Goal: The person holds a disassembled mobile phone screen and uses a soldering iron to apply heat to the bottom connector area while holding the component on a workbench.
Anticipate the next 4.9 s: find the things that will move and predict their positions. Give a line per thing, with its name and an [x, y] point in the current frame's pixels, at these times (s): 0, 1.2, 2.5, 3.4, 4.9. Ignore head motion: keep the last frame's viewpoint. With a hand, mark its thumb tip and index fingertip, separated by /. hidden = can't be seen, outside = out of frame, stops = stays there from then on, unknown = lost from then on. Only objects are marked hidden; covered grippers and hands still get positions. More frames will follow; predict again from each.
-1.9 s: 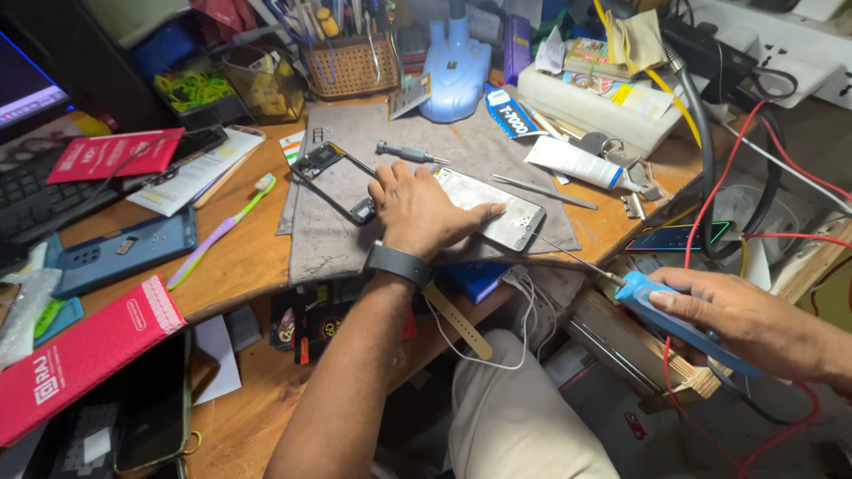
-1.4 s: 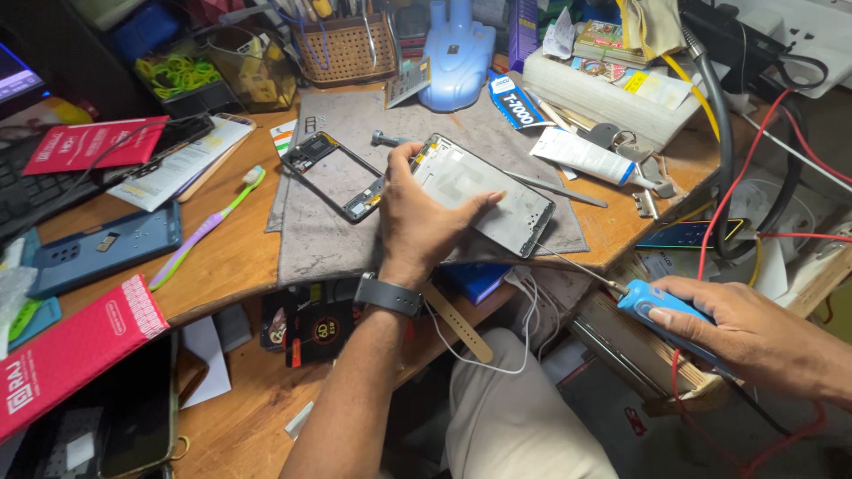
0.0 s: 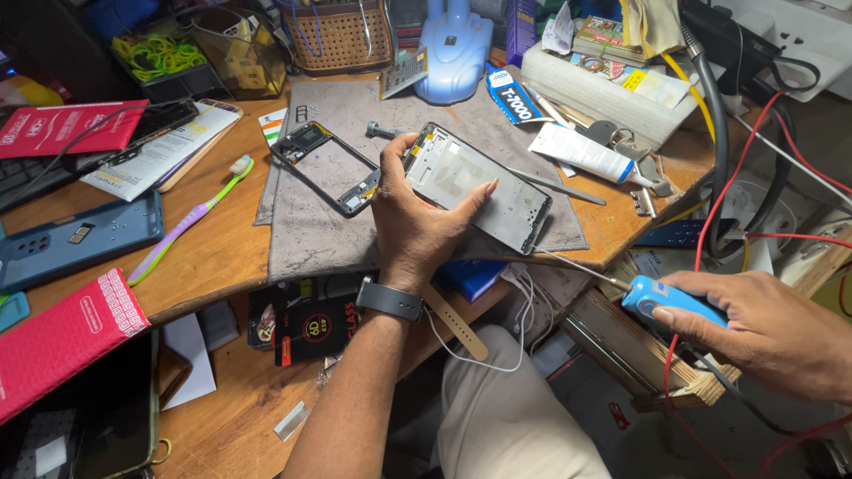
blue-handled soldering iron: [674, 307] [658, 324] [635, 338] [639, 343] [616, 342]
left hand: [491, 187]/[418, 137] [495, 189]/[415, 137] [431, 156]/[417, 146] [436, 159]/[420, 145] [438, 161]/[421, 151]
right hand: [654, 316]/[654, 307] [639, 334]/[640, 321] [617, 342]/[622, 330] [625, 344]/[625, 338] [593, 341]/[600, 335]

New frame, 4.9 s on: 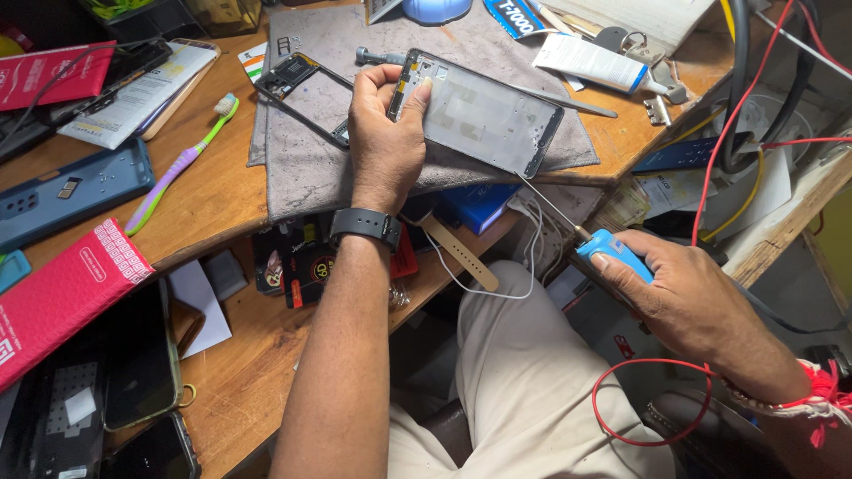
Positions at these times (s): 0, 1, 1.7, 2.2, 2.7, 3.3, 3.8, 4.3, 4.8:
blue-handled soldering iron: [618, 258] [599, 255] [618, 265] [641, 254] [648, 245] [644, 245] [646, 250] [645, 246] [614, 270]
right hand: [595, 258]/[601, 255] [577, 254]/[585, 245] [594, 261]/[607, 260] [614, 255]/[629, 253] [627, 253]/[642, 239] [623, 254]/[635, 240] [623, 257]/[636, 245] [623, 253]/[636, 241] [593, 277]/[608, 263]

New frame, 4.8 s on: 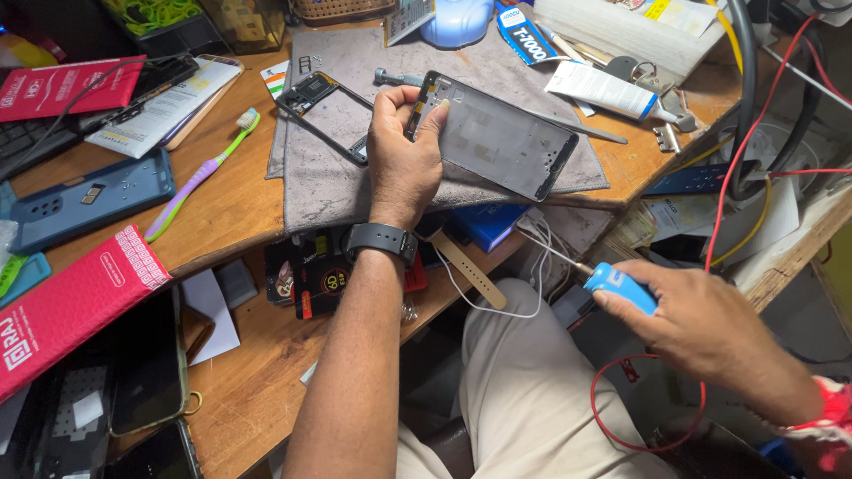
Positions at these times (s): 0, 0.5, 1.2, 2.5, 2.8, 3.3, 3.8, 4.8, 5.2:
blue-handled soldering iron: [623, 290] [604, 276] [594, 275] [583, 269] [581, 266] [576, 262] [572, 260] [562, 253] [559, 252]
right hand: [602, 296]/[616, 283] [580, 274]/[593, 258] [569, 274]/[585, 261] [559, 270]/[573, 255] [560, 269]/[572, 253] [553, 266]/[566, 251] [549, 262]/[560, 247] [538, 253]/[551, 244] [535, 253]/[549, 242]

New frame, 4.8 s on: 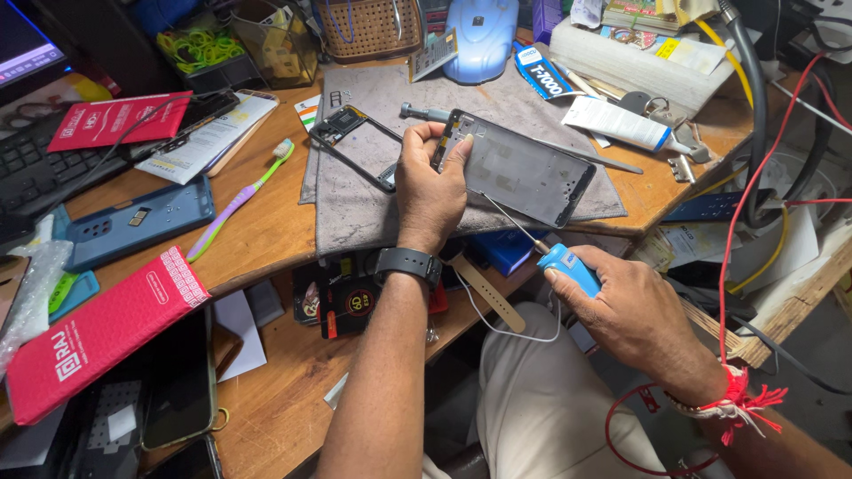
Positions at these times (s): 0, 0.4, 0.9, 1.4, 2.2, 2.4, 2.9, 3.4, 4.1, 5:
blue-handled soldering iron: [571, 271] [568, 271] [566, 269] [561, 268] [580, 275] [578, 275] [587, 262] [599, 256] [598, 258] [620, 249]
right hand: [548, 271]/[561, 263] [545, 271]/[558, 262] [543, 271]/[557, 260] [537, 269]/[552, 261] [556, 274]/[569, 264] [556, 275]/[567, 266] [563, 265]/[575, 255] [577, 259]/[591, 263] [569, 262]/[600, 273] [601, 267]/[615, 240]

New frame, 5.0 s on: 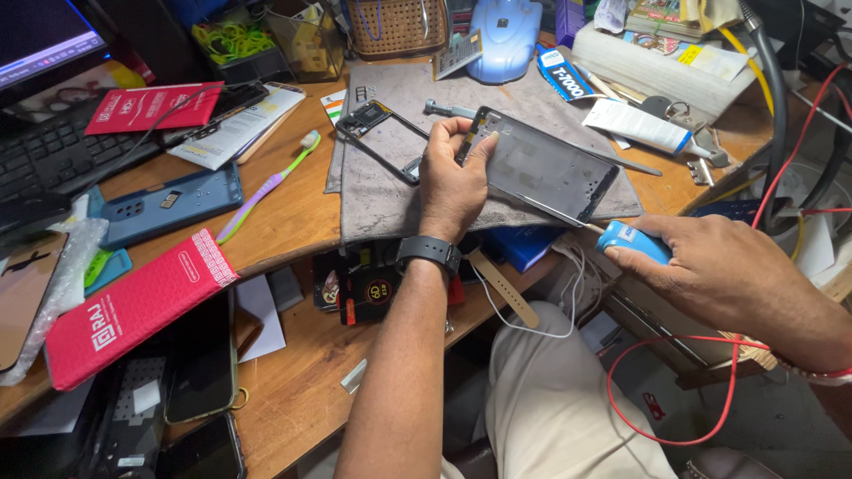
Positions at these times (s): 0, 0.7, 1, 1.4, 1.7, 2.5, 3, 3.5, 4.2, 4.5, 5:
blue-handled soldering iron: [635, 245] [620, 242] [618, 242] [611, 241] [606, 241] [591, 247] [579, 252] [678, 287] [596, 276] [592, 276] [588, 268]
right hand: [616, 261]/[630, 237] [605, 265]/[602, 237] [602, 266]/[600, 237] [595, 258]/[604, 225] [599, 266]/[580, 237] [565, 247]/[583, 254] [558, 254]/[572, 256] [656, 285]/[664, 275] [576, 276]/[584, 266] [575, 276]/[581, 267] [568, 269]/[579, 260]

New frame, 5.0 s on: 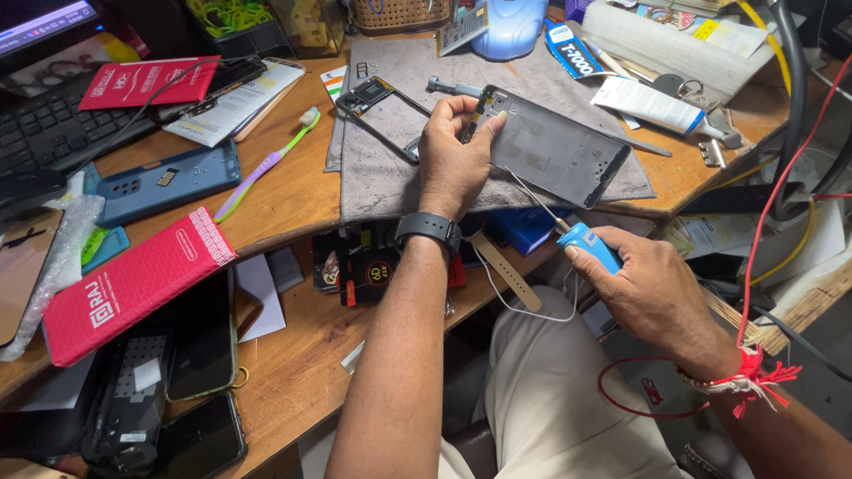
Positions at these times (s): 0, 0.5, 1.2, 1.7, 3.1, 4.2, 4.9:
phone screen assembly with silver plate: [549, 146] [551, 146] [552, 146] [552, 147] [547, 167] stops
blue-handled soldering iron: [591, 250] [630, 231] [634, 223] [634, 224] [714, 337] [602, 430] [634, 170]
left hand: [501, 119]/[482, 108] [502, 118]/[484, 107] [503, 120]/[485, 109] [503, 120]/[483, 109] [539, 169]/[526, 164] [314, 257]/[347, 276] [498, 226]/[467, 206]
right hand: [570, 250]/[581, 242] [605, 240]/[623, 224] [613, 234]/[628, 216] [612, 234]/[631, 219] [695, 311]/[673, 305] [585, 440]/[577, 402] [591, 215]/[624, 155]

